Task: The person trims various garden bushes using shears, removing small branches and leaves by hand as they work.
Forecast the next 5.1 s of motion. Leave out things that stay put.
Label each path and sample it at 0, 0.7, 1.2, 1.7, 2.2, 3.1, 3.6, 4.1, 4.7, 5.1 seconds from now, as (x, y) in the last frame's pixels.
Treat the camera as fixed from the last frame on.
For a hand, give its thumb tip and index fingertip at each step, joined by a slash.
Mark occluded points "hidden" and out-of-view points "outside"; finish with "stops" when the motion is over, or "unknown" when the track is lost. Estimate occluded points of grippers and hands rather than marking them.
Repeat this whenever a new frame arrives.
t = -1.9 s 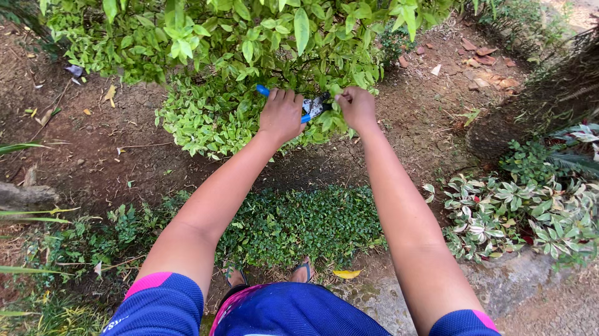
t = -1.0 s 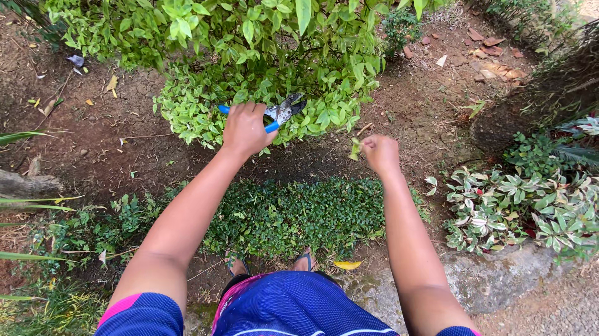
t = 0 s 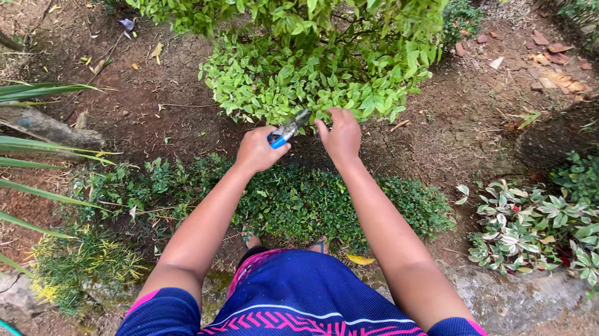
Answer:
blue-handled pruning shears: (285, 133) (288, 136) (267, 121) (183, 65) (201, 49) (333, 24) (299, 56) (178, 25) outside outside
pale green leaf: hidden hidden hidden hidden hidden (369, 18) (356, 51) hidden hidden hidden
left hand: (288, 148)/(277, 138) (292, 139)/(295, 147) (269, 138)/(259, 130) (198, 87)/(166, 52) (214, 76)/(181, 30) (326, 51)/(319, 9) (294, 78)/(282, 46) (196, 52)/(154, 2) (160, 1)/outside outside
right hand: (317, 121)/(330, 112) (320, 120)/(323, 122) (323, 124)/(329, 128) (326, 80)/(334, 70) outside (380, 44)/(382, 41) (357, 51)/(363, 48) (281, 85)/(285, 62) outside outside

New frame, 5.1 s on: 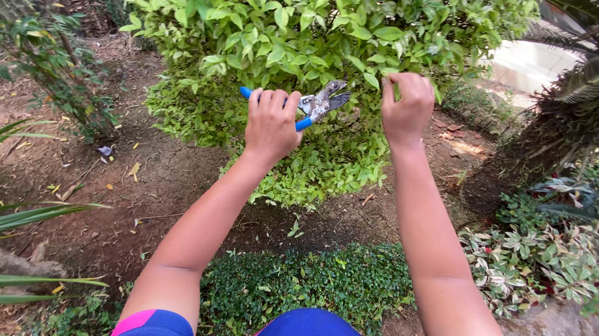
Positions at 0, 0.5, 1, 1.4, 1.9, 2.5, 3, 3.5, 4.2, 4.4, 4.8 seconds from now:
blue-handled pruning shears: (311, 106) (334, 95) (326, 105) (321, 113) (263, 106) (208, 107) (255, 128) (285, 137) (271, 150) (258, 152) (226, 130)
sprig with pointed green leaves: (374, 77) (375, 96) (367, 107) (360, 129) hidden hidden hidden hidden hidden hidden hidden
small light-green sprig: hidden hidden hidden hidden hidden hidden (302, 113) (309, 133) (304, 136) (307, 138) (289, 134)
left hand: (295, 119)/(295, 97) (318, 96)/(322, 82) (312, 108)/(307, 108) (307, 120)/(306, 105) (264, 118)/(247, 94) (215, 120)/(188, 95) (252, 140)/(240, 115) (277, 147)/(271, 125) (268, 154)/(256, 151) (251, 157)/(243, 154) (223, 142)/(208, 120)
right hand: (385, 78)/(389, 77) (389, 101)/(391, 100) (375, 111)/(377, 108) (371, 121)/(375, 118) (340, 124)/(343, 120) (305, 94)/(306, 87) (309, 120)/(312, 117) (314, 138)/(316, 135) (312, 144)/(314, 142) (310, 144)/(313, 141) (299, 136)/(300, 131)

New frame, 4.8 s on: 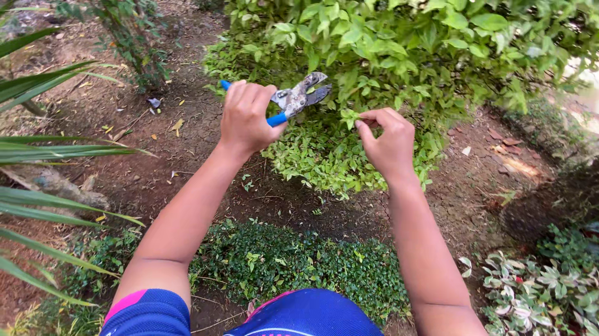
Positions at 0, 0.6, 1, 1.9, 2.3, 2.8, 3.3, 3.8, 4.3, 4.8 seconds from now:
blue-handled pruning shears: (287, 103) (259, 117) (227, 110) (250, 87) (263, 88) (258, 96) (252, 58) (275, 55) (275, 73) (303, 82)
small pale green shoot: hidden hidden hidden hidden hidden hidden (286, 31) (290, 51) (304, 68) (381, 96)
left hand: (281, 114)/(272, 89) (258, 129)/(246, 107) (227, 122)/(213, 101) (242, 97)/(238, 75) (252, 96)/(252, 74) (251, 101)/(244, 93) (262, 78)/(235, 46) (282, 71)/(265, 37) (273, 84)/(259, 79) (300, 95)/(289, 70)
right hand: (359, 122)/(362, 117) (332, 122)/(338, 123) (286, 96)/(288, 85) (278, 81)/(277, 79) (286, 87)/(289, 86) (291, 99)/(294, 97) (293, 39)/(293, 35) (302, 58)/(300, 56) (313, 71)/(311, 67) (380, 100)/(388, 96)

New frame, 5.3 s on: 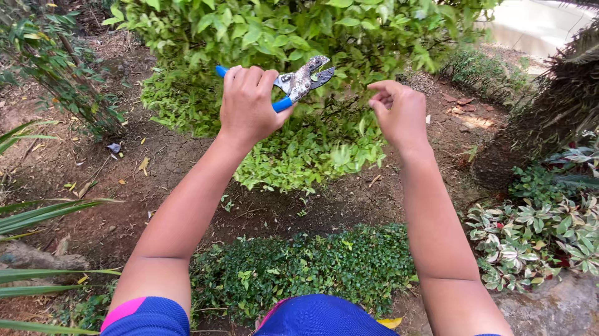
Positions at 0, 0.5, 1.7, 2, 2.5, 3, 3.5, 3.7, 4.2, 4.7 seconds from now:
blue-handled pruning shears: (291, 86) (360, 11) (352, 63) (339, 70) (358, 124) (458, 200) outside outside outside outside
small green leafy cutting: hidden hidden (427, 55) (426, 82) (420, 116) (536, 225) outside outside hidden hidden
left hand: (292, 103)/(275, 77) (349, 31)/outside (350, 75)/(330, 71) (330, 80)/(320, 81) (343, 142)/(340, 128) (451, 220)/(437, 196) outside outside outside outside
right hand: (370, 102)/(370, 86) outside (432, 56)/(435, 53) (430, 78)/(431, 77) (424, 116)/(422, 111) (538, 233)/(536, 225) outside outside outside outside

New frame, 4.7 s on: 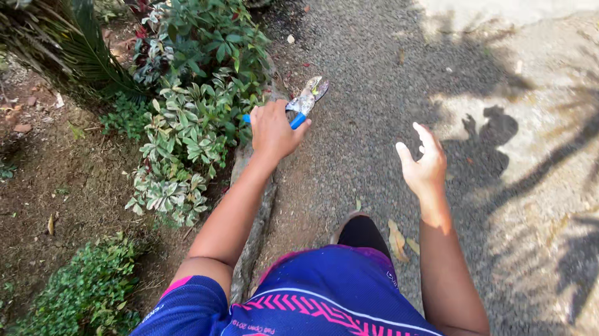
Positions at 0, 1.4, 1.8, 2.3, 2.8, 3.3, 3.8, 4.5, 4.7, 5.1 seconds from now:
blue-handled pruning shears: (299, 107) outside outside outside outside outside outside outside outside outside
left hand: (307, 123)/(285, 105) outside outside outside outside outside outside outside outside outside
right hand: (399, 145)/(416, 124) outside outside outside outside outside outside outside outside outside

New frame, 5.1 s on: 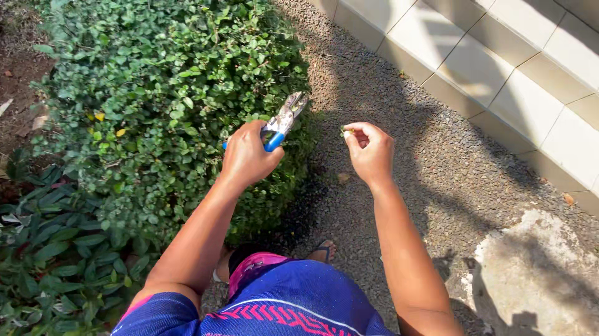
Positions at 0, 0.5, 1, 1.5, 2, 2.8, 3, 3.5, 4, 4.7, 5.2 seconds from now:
blue-handled pruning shears: (279, 126) (315, 100) (315, 5) outside outside outside outside outside outside outside outside
tiny green shoot tip: (345, 132) (395, 91) hidden hidden hidden hidden hidden hidden hidden hidden hidden
left hand: (278, 146)/(265, 124) (328, 118)/(303, 107) (330, 16)/(304, 13) outside outside outside outside outside outside outside outside
right hand: (347, 130)/(347, 126) (398, 99)/(396, 92) (378, 2)/outside outside outside outside outside outside outside outside outside

